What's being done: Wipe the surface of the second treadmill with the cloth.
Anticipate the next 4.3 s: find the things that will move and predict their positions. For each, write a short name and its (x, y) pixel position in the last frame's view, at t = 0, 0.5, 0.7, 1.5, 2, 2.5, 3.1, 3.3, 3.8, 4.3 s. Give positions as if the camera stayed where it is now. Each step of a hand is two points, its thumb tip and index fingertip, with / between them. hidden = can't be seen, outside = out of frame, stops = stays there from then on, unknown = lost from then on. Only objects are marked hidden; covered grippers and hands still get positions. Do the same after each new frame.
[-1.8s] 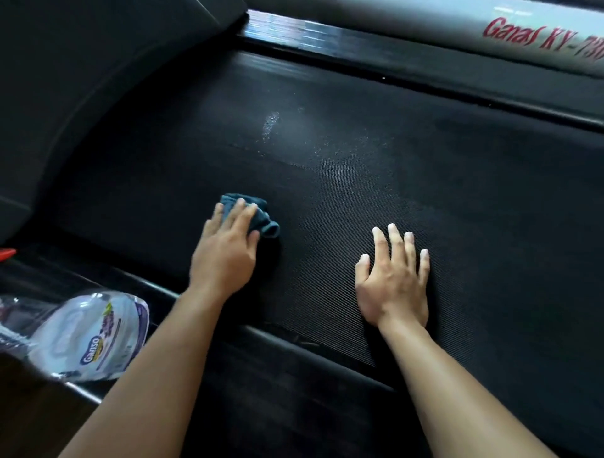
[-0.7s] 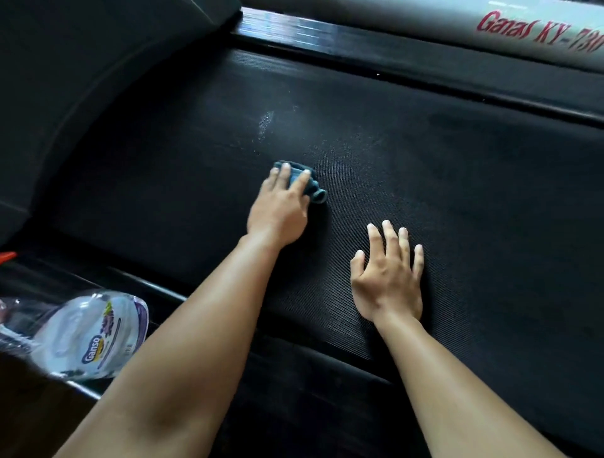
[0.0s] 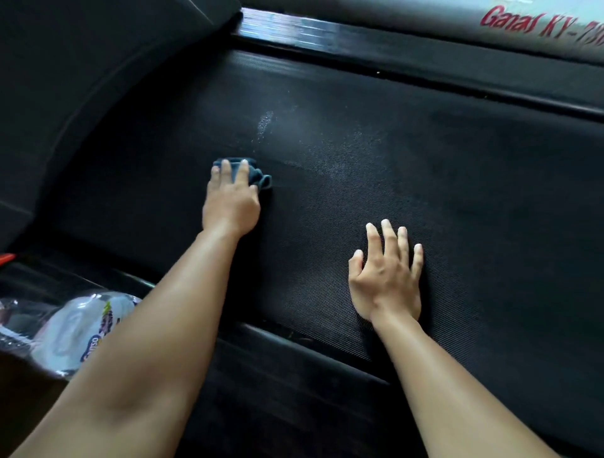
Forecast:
blue cleaning cloth: (242, 175) (226, 221) (221, 187) (121, 201) (199, 143) (135, 182) (184, 196) (182, 160) (177, 215) (237, 186)
left hand: (253, 184)/(240, 161) (234, 239)/(225, 212) (235, 199)/(229, 180) (145, 206)/(122, 192) (210, 153)/(205, 138) (157, 188)/(139, 172) (196, 209)/(188, 191) (196, 169)/(187, 154) (193, 230)/(180, 209) (244, 203)/(246, 179)
right hand: (360, 252)/(372, 225) (360, 254)/(369, 228) (359, 252)/(368, 228) (274, 205)/(277, 182) (274, 203)/(277, 180) stops

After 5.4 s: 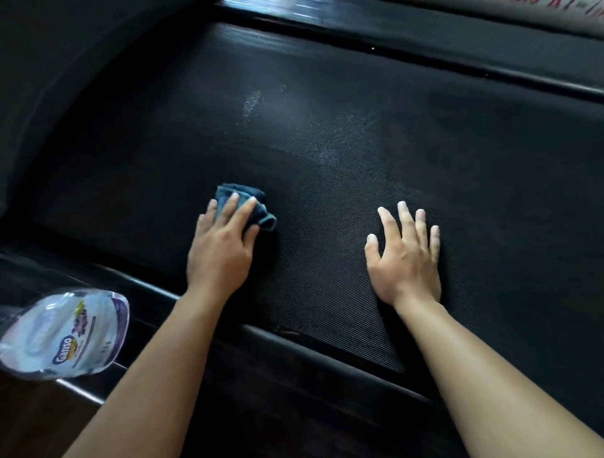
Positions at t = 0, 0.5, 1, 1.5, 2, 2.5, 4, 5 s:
blue cleaning cloth: (244, 206) (344, 209) (286, 162) (251, 209) (341, 197) (260, 170) (234, 194) (314, 210)
left hand: (253, 227)/(248, 201) (346, 236)/(350, 209) (297, 179)/(292, 154) (259, 233)/(254, 204) (345, 223)/(348, 193) (270, 188)/(264, 162) (247, 211)/(238, 185) (317, 232)/(318, 198)

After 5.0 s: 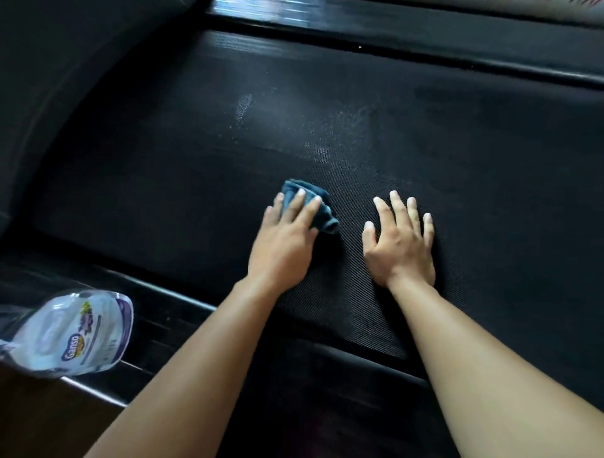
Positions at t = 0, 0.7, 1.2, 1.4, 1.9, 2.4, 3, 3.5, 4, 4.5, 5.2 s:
blue cleaning cloth: (309, 205) (393, 222) (306, 213) (364, 208) (317, 233) (420, 229) (374, 173) (333, 226) (413, 229) (335, 203) (317, 220)
left hand: (312, 226)/(312, 194) (394, 248)/(398, 214) (314, 236)/(309, 205) (371, 233)/(368, 200) (322, 260)/(320, 228) (421, 256)/(428, 223) (382, 195)/(381, 167) (334, 252)/(334, 223) (412, 261)/(418, 230) (343, 228)/(341, 198) (325, 246)/(320, 214)
right hand: (370, 224)/(379, 198) (467, 294)/(476, 263) (462, 291)/(473, 260) (465, 290)/(474, 259) stops

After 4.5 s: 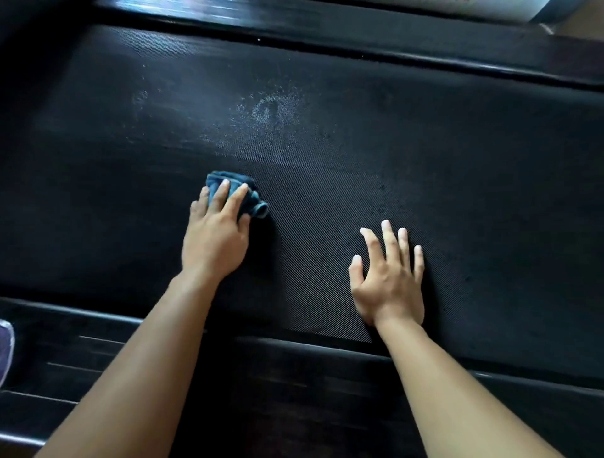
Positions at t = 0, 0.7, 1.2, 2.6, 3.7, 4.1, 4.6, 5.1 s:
blue cleaning cloth: (235, 194) (217, 212) (296, 256) (333, 183) (366, 255) (303, 190) (344, 254) (371, 177)
left hand: (246, 217)/(241, 188) (229, 237)/(221, 206) (298, 289)/(300, 256) (342, 203)/(338, 174) (368, 288)/(367, 254) (313, 211)/(306, 182) (348, 285)/(344, 253) (377, 197)/(376, 171)
right hand: (359, 258)/(365, 230) (358, 258)/(367, 231) (359, 259)/(366, 231) (408, 267)/(413, 239) (425, 272)/(431, 243) stops

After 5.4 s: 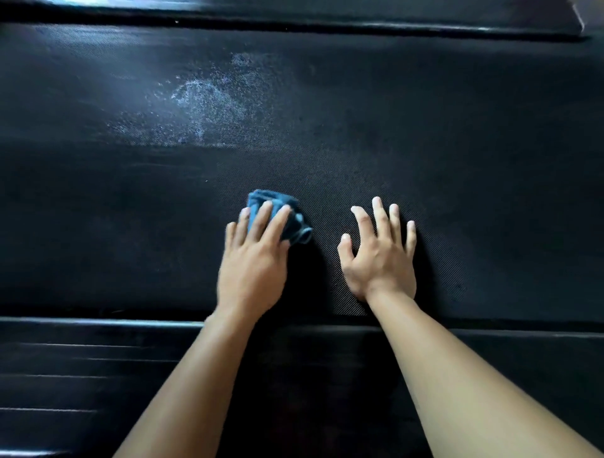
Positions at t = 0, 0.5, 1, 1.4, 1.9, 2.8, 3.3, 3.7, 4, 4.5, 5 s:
blue cleaning cloth: (277, 215) (275, 191) (210, 206) (344, 190) (272, 212) (288, 179) (366, 223) (321, 169) (400, 216) (325, 172) (347, 230)
left hand: (282, 246)/(280, 215) (287, 213)/(279, 183) (222, 226)/(211, 195) (354, 212)/(350, 180) (283, 238)/(273, 209) (302, 198)/(291, 170) (369, 256)/(367, 224) (332, 188)/(325, 160) (404, 248)/(405, 217) (335, 195)/(329, 165) (347, 261)/(348, 229)
right hand: (347, 237)/(356, 209) (347, 237)/(357, 210) (346, 238)/(356, 210) (419, 234)/(424, 209) (438, 235)/(453, 209) stops

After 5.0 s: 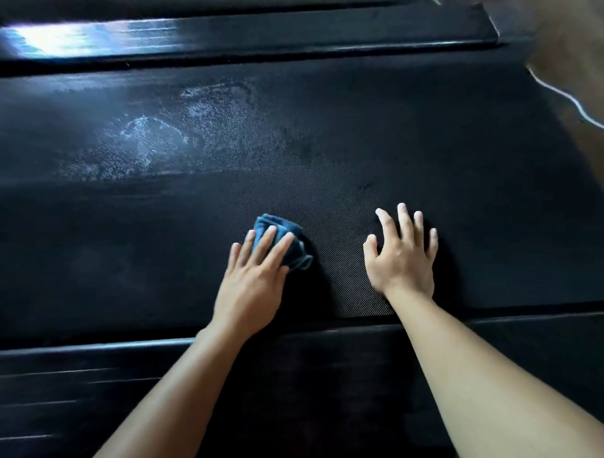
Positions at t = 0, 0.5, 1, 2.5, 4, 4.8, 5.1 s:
blue cleaning cloth: (281, 241) (359, 171) (322, 227) (415, 267) (409, 232) (364, 210) (281, 186)
left hand: (282, 269)/(284, 239) (374, 192)/(363, 177) (326, 251)/(330, 227) (406, 288)/(421, 272) (412, 259)/(417, 233) (363, 235)/(370, 211) (283, 213)/(286, 185)
right hand: (372, 238)/(382, 211) (466, 234)/(478, 210) (472, 235)/(490, 212) (481, 235)/(491, 211) (481, 234)/(491, 211) (449, 232)/(449, 215) (351, 214)/(351, 195)

